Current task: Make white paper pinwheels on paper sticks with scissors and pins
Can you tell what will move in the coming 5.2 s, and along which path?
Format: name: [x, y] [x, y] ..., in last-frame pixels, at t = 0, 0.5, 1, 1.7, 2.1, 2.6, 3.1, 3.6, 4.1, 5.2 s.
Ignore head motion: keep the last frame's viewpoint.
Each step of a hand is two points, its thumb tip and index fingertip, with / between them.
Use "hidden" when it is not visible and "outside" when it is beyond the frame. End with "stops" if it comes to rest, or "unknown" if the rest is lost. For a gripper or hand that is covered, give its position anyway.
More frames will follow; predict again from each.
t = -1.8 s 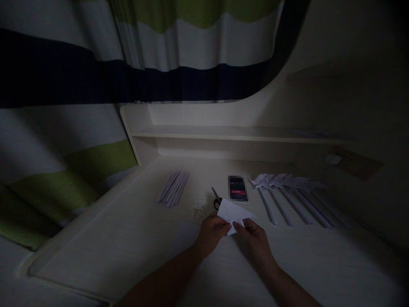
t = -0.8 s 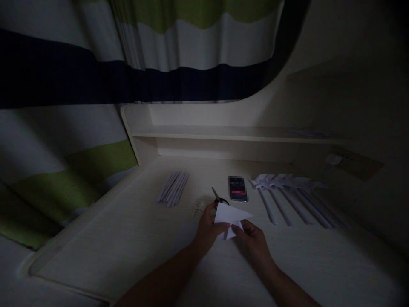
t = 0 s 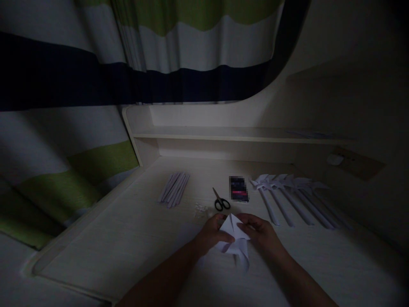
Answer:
white paper pinwheel head: [235, 236] [233, 239] [233, 240] [231, 237] [231, 235] [232, 237] [233, 238] [234, 225] [233, 221] [232, 222]
left hand: [235, 244]/[230, 221] [233, 243]/[232, 225] [232, 241]/[232, 226] [231, 238]/[232, 224] [233, 239]/[233, 224] [231, 242]/[227, 223] [231, 244]/[229, 224] [227, 220]/[224, 213] [234, 230]/[236, 223] [234, 229]/[234, 224]
right hand: [239, 225]/[237, 219] [241, 233]/[235, 234] [242, 238]/[233, 239] [241, 237]/[232, 240] [242, 235]/[230, 237] [240, 229]/[236, 228] [235, 241]/[234, 242] [238, 229]/[236, 228] [236, 225]/[236, 225] [234, 225]/[233, 226]

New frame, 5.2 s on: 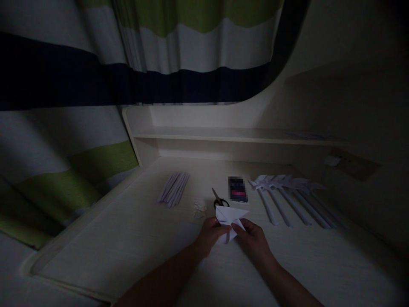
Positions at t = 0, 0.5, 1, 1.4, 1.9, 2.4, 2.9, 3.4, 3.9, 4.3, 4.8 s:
white paper pinwheel head: [231, 222] [230, 221] [231, 222] [231, 221] [231, 222] [235, 237] stops
left hand: [232, 228]/[233, 223] [230, 225]/[231, 225] [230, 228]/[232, 225] [231, 227]/[233, 224] [231, 228]/[232, 226] [234, 242]/[234, 240] [233, 243]/[231, 242] [232, 240]/[230, 243] [232, 241]/[231, 240] stops
right hand: [233, 225]/[232, 226] [232, 225]/[233, 228] [232, 226]/[232, 227] [233, 226]/[233, 228] [235, 223]/[237, 226] [238, 223]/[237, 220] [242, 233]/[235, 234] [243, 237]/[231, 235] [241, 237]/[231, 235] [241, 237]/[229, 233] [241, 236]/[229, 229]

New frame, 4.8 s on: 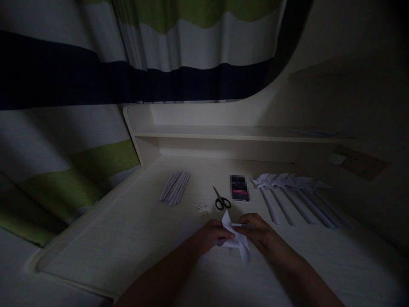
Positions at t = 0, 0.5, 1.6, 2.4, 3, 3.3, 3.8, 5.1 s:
white paper pinwheel head: [236, 236] [235, 238] [234, 236] [234, 234] [232, 228] [232, 226] [234, 227] [231, 225]
left hand: [234, 237]/[234, 237] [234, 238]/[232, 240] [235, 239]/[238, 238] [234, 235]/[235, 235] [233, 230]/[233, 229] [232, 226]/[232, 225] [235, 229]/[234, 229] [230, 225]/[225, 214]
right hand: [243, 235]/[231, 228] [245, 237]/[235, 231] [242, 235]/[235, 232] [241, 235]/[231, 230] [251, 223]/[241, 214] [239, 220]/[240, 214] [235, 225]/[238, 232] [236, 220]/[235, 227]

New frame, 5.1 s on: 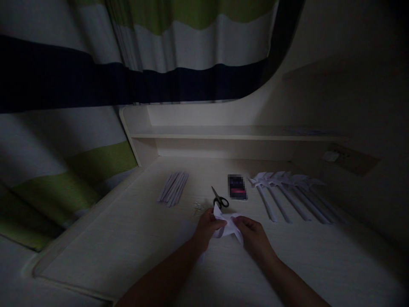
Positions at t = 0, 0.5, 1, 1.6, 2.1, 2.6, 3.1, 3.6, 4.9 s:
white paper pinwheel head: [228, 224] [228, 224] [227, 224] [229, 228] [229, 226] [211, 204] [207, 203] [203, 202] [212, 206]
black-handled scissors: [218, 198] [218, 198] [218, 198] [218, 198] [218, 198] [218, 198] [214, 200] [220, 213] [252, 218]
left hand: [227, 224]/[223, 214] [229, 224]/[224, 215] [228, 225]/[223, 215] [229, 229]/[227, 228] [230, 227]/[229, 227] [210, 207]/[209, 211] unknown
right hand: [234, 220]/[232, 227] [234, 220]/[229, 222] [230, 223]/[233, 227] [230, 226]/[234, 229] [231, 224]/[235, 228] [242, 213]/[239, 214] [221, 207]/[215, 199] [229, 222]/[221, 210] [251, 225]/[245, 212]

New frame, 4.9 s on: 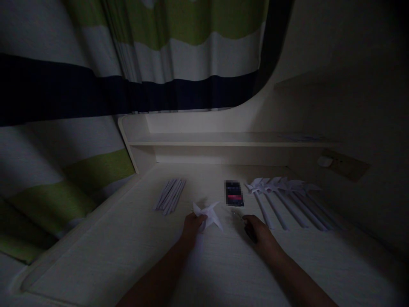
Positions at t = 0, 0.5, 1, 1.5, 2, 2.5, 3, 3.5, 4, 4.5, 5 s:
white paper pinwheel head: [208, 214] [208, 210] [208, 205] [215, 215] [217, 220] [218, 223] [220, 225] stops
black-handled scissors: [247, 226] [252, 229] [256, 229] [257, 233] [254, 229] [243, 249] [243, 245] [240, 243] [241, 245] [241, 249] [241, 248]
right hand: [247, 233]/[241, 220] [244, 226]/[247, 223] [246, 221]/[248, 223] [244, 226]/[243, 229] [242, 225]/[245, 228] [235, 241]/[230, 237] stops

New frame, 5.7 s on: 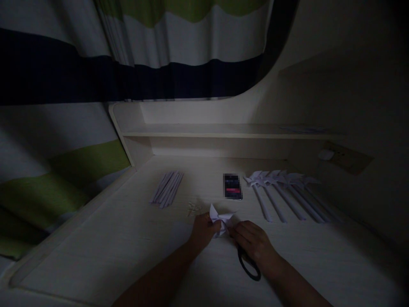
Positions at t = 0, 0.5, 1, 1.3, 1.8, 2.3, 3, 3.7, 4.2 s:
black-handled scissors: [242, 250] [239, 244] [238, 245] [243, 242] [243, 251] [246, 240] [244, 250] [243, 250] [246, 246]

